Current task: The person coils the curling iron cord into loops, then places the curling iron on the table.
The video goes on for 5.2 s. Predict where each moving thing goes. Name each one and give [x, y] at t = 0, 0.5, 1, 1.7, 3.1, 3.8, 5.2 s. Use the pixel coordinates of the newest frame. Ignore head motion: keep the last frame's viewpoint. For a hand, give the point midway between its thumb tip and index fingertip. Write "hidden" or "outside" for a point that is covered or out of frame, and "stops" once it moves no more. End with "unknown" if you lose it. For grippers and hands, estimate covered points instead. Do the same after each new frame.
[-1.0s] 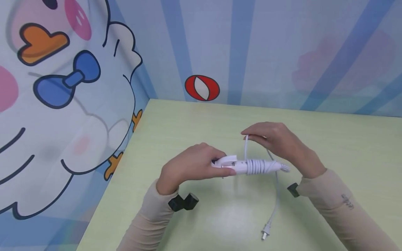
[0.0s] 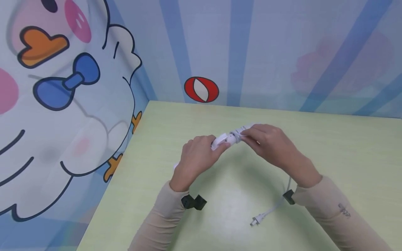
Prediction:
white curling iron with cord: [230, 139] [226, 130] [228, 132] [239, 154] [231, 163] [227, 140] [231, 146]
left hand: [220, 146] [217, 137] [219, 138] [228, 160] [220, 168] [217, 149] [224, 149]

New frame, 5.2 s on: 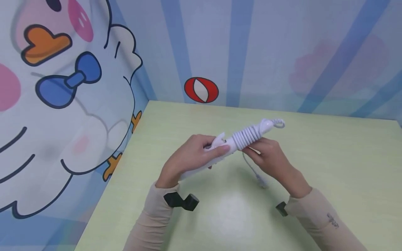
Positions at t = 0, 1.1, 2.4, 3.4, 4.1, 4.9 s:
white curling iron with cord: [231, 145] [239, 176] [225, 131] [234, 159] [242, 181] [235, 153]
left hand: [224, 149] [226, 178] [220, 140] [230, 161] [232, 182] [228, 160]

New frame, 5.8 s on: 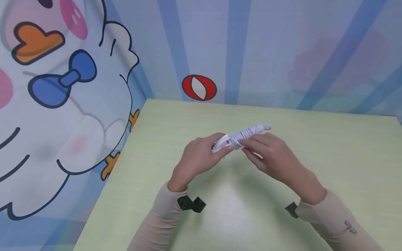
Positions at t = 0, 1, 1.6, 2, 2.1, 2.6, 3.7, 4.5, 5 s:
white curling iron with cord: [230, 142] [231, 140] [232, 146] [235, 148] [236, 148] [235, 148] [236, 159] stops
left hand: [227, 142] [229, 138] [232, 142] [234, 144] [234, 144] [232, 147] [234, 157] stops
right hand: [237, 146] [237, 152] [240, 151] [242, 152] [242, 154] [243, 160] [245, 171] [243, 170] [245, 167]

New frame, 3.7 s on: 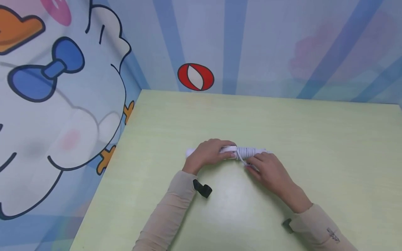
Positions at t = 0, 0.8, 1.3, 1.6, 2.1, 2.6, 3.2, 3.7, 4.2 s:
right hand: [244, 164] [242, 162] [244, 160] [244, 159] [248, 148] [250, 140] stops

